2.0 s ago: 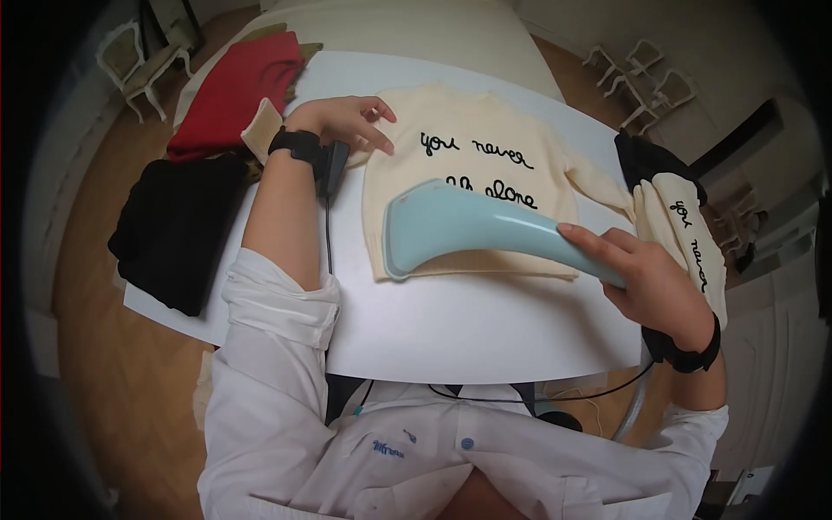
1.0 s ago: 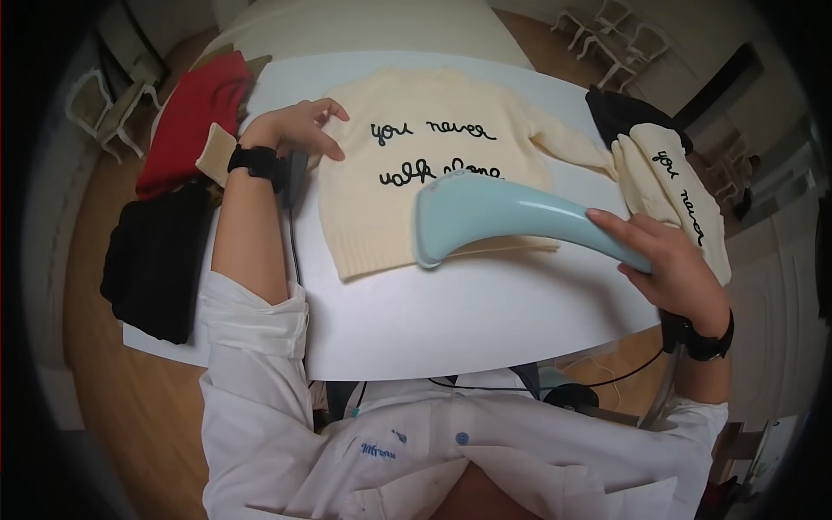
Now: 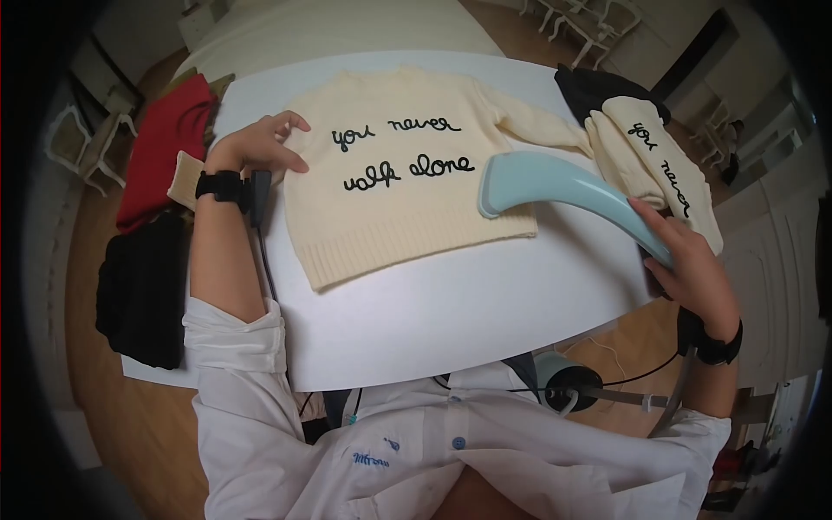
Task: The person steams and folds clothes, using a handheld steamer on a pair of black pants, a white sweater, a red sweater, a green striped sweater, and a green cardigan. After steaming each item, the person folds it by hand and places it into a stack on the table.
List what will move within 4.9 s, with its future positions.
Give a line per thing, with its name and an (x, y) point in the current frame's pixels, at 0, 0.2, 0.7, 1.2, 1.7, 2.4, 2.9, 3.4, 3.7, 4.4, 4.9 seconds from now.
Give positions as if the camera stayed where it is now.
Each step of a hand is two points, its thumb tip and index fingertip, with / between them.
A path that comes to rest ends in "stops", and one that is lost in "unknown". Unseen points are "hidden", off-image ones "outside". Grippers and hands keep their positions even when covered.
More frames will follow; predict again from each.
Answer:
light blue handheld steamer: (567, 183) (525, 144) (474, 102) (517, 96) (529, 109) (491, 100) (512, 107) (563, 142) (518, 111) (624, 191) (527, 126)
cream sweater with black lettering: (400, 161) (400, 161) (337, 136) (338, 137) (334, 137) (327, 153) stops
left hand: (297, 172)/(305, 132) (298, 173)/(303, 133) (252, 128)/(263, 112) (420, 162)/(412, 123) (411, 170)/(414, 136) (408, 188)/(357, 111) (402, 188)/(364, 108) (407, 188)/(395, 114) stops
right hand: (654, 263)/(634, 197) (611, 219)/(581, 148) (542, 171)/(526, 105) (555, 162)/(547, 112) (597, 194)/(573, 127) (565, 176)/(533, 104) (595, 182)/(575, 118) (635, 215)/(621, 165) (592, 182)/(578, 134) (675, 267)/(674, 217) (596, 199)/(585, 149)

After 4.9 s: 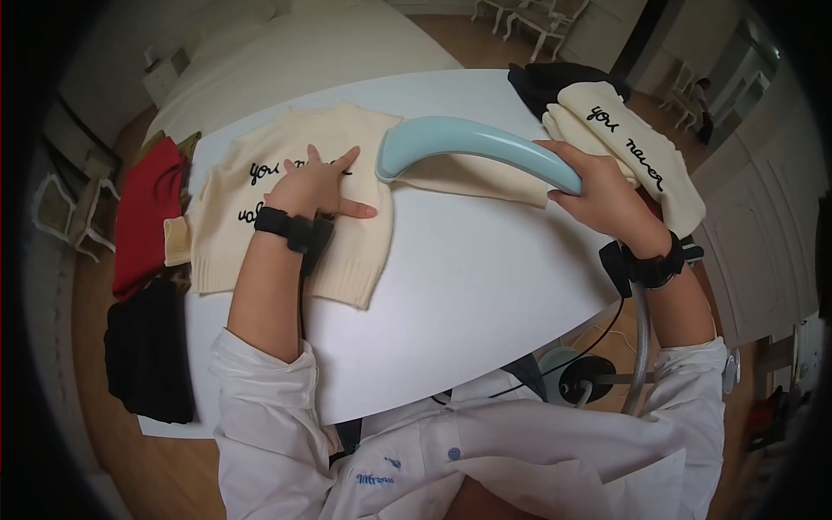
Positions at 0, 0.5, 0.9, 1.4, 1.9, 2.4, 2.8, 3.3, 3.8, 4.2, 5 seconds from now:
light blue handheld steamer: (476, 138) (590, 183) (540, 152) (388, 120) (360, 135) (353, 136) (367, 134) (371, 134) (333, 125) (237, 126) (357, 107)
cream sweater with black lettering: (296, 199) (296, 199) (371, 221) (392, 245) (389, 242) (389, 246) (393, 247) (391, 252) (384, 257) stops
left hand: (373, 224)/(349, 149) (374, 222)/(350, 149) (426, 293)/(454, 210) (424, 292)/(451, 242) (277, 157)/(276, 152) (267, 166)/(271, 154) (279, 172)/(275, 157) (358, 219)/(341, 217) (370, 253)/(373, 225) stops
right hand: (559, 195)/(539, 148) (650, 252)/(646, 205) (618, 228)/(616, 175) (460, 170)/(440, 116) (424, 194)/(402, 138) (433, 197)/(406, 143) (463, 191)/(455, 160) (468, 195)/(455, 163) (419, 147)/(387, 105) (290, 137)/(270, 107) (456, 115)/(416, 79)

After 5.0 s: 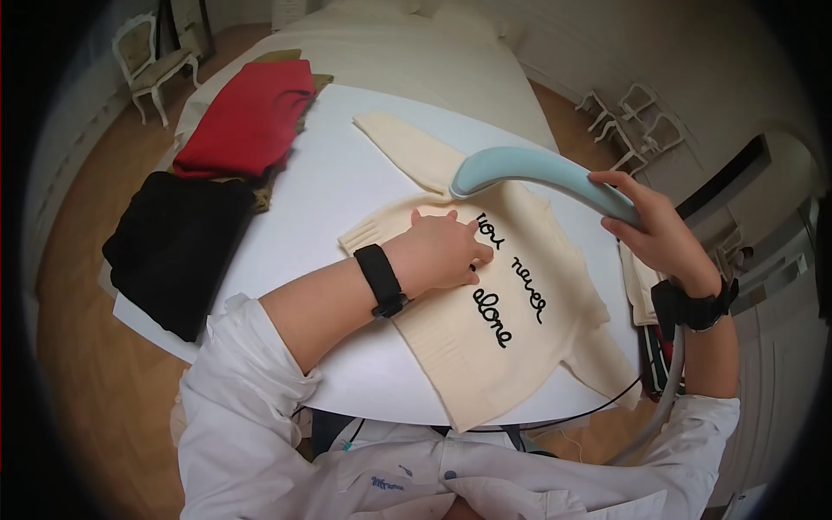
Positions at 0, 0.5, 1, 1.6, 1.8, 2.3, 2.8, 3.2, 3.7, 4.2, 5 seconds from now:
light blue handheld steamer: (539, 168) (413, 103) (503, 146) (498, 157) (437, 120) (499, 132) (606, 179) (605, 189) stops
cream sweater with black lettering: (478, 294) (478, 294) (478, 294) (478, 294) (478, 294) (475, 273) (399, 187) (414, 176) (515, 126) (466, 200) (467, 251)
left hand: (468, 283)/(480, 261) (467, 283)/(479, 262) (469, 283)/(480, 261) (468, 284)/(480, 261) (467, 285)/(479, 262) (460, 248)/(470, 248) (403, 156)/(405, 159) (493, 200)/(473, 180) (535, 12)/(526, 14) (442, 70)/(439, 57) (393, 162)/(406, 141)
right hand: (606, 221)/(594, 178) (453, 147)/(450, 111) (559, 211)/(551, 170) (549, 215)/(542, 173) (480, 177)/(473, 134) (547, 201)/(552, 154) (603, 240)/(600, 241) stops

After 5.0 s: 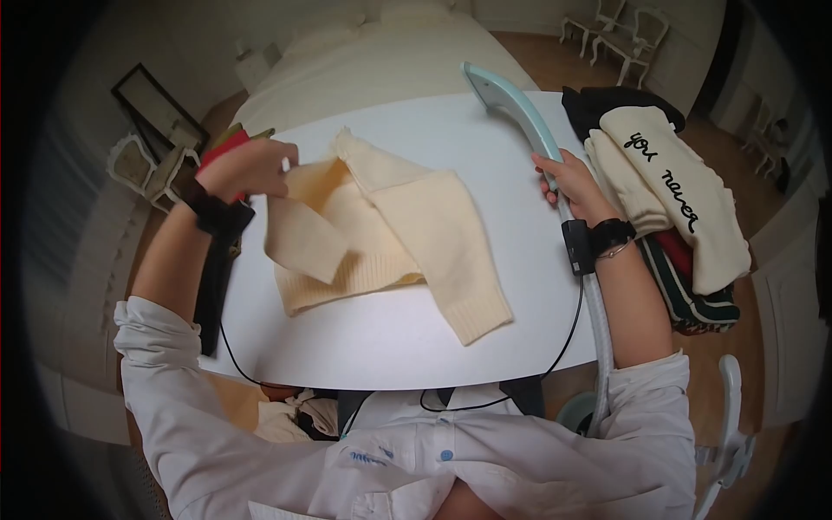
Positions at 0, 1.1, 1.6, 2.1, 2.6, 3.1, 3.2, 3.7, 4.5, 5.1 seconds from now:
light blue handheld steamer: (515, 105) (524, 105) (581, 55) (553, 68) (545, 77) (533, 75) (522, 76) (440, 135) (415, 137) (345, 131)
cream sweater with black lettering: (370, 227) (366, 213) (384, 213) (377, 217) (376, 207) (379, 202) (379, 202) (371, 224) (377, 223) (370, 226)
left hand: (276, 188)/(287, 166) (430, 286)/(476, 270) (453, 107)/(461, 96) (434, 214)/(436, 180) (473, 160)/(470, 157) (478, 195)/(484, 172) (456, 208)/(457, 173) (450, 288)/(485, 263) (332, 196)/(317, 180) (337, 193)/(305, 169)
right hand: (534, 157)/(539, 161) (540, 154)/(544, 160) (581, 122)/(583, 130) (561, 129)/(567, 135) (557, 139)/(567, 138) (551, 139)/(561, 136) (543, 142)/(553, 137) (489, 189)/(498, 153) (475, 191)/(463, 141) (389, 163)/(379, 128)

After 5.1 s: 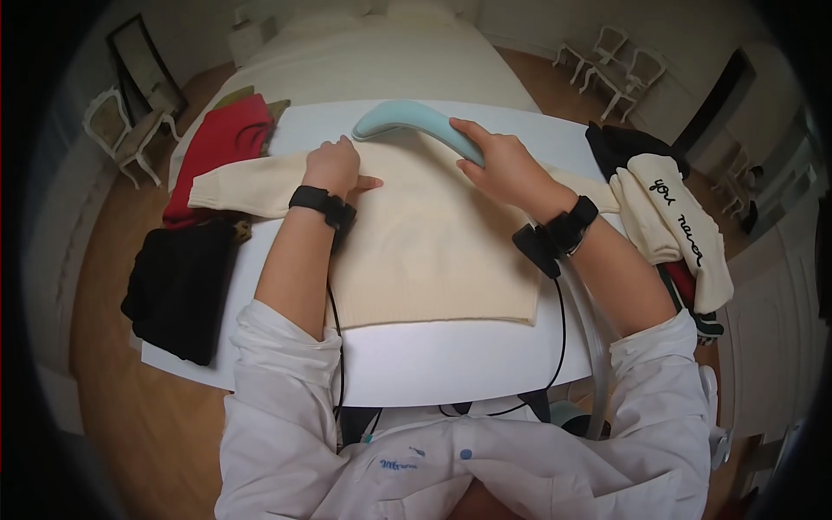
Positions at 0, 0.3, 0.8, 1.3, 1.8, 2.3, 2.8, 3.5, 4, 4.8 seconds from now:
light blue handheld steamer: (424, 120) (451, 143) (504, 158) (422, 123) (523, 160) (481, 129) (518, 165) (452, 154) (470, 173) (401, 134)
left hand: (377, 183)/(339, 151) (377, 186)/(340, 159) (379, 192)/(341, 168) (379, 198)/(345, 117) (380, 197)/(344, 167) (380, 198)/(343, 167) (380, 196)/(343, 165) (326, 159)/(323, 146) (325, 159)/(320, 147) (312, 145)/(318, 150)
right hand: (469, 166)/(459, 127) (512, 191)/(493, 145) (568, 215)/(548, 162) (478, 166)/(451, 122) (590, 216)/(565, 164) (537, 178)/(513, 132) (584, 224)/(563, 171) (516, 207)/(487, 153) (553, 225)/(517, 169) (462, 183)/(432, 133)

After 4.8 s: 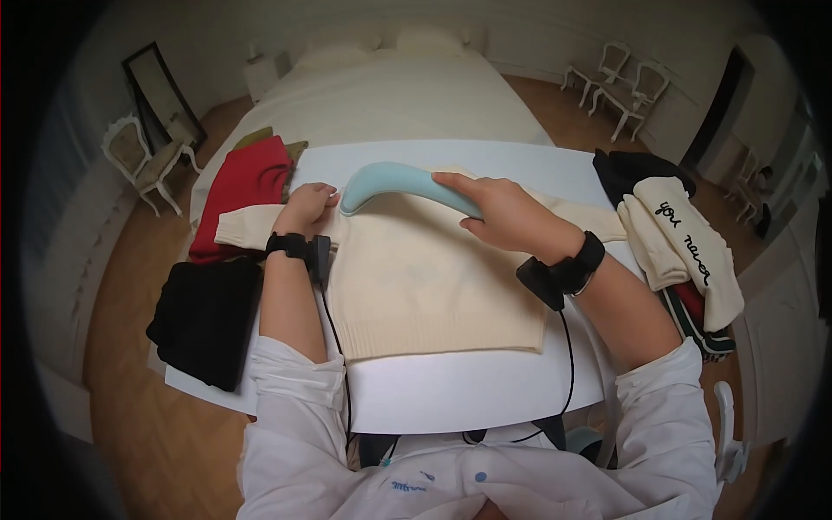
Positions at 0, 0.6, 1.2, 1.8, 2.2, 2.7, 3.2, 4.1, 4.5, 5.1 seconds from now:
light blue handheld steamer: (413, 181) (476, 236) (432, 232) (413, 253) (433, 289) (474, 277) (554, 271) (543, 279) (600, 302) (514, 239)
left hand: (332, 188)/(337, 192) (339, 194)/(340, 199) (346, 198)/(339, 200) (346, 205)/(339, 197) (346, 208)/(339, 197) (347, 205)/(340, 196) (350, 206)/(340, 197) (347, 212)/(338, 198) (352, 211)/(343, 196) (360, 227)/(353, 186)
right hand: (472, 225)/(442, 179) (564, 272)/(517, 224) (520, 271)/(473, 226) (507, 283)/(457, 244) (539, 308)/(484, 274) (579, 303)/(536, 263) (642, 308)/(609, 263) (625, 327)/(600, 285) (672, 339)/(655, 301) (597, 295)/(556, 247)

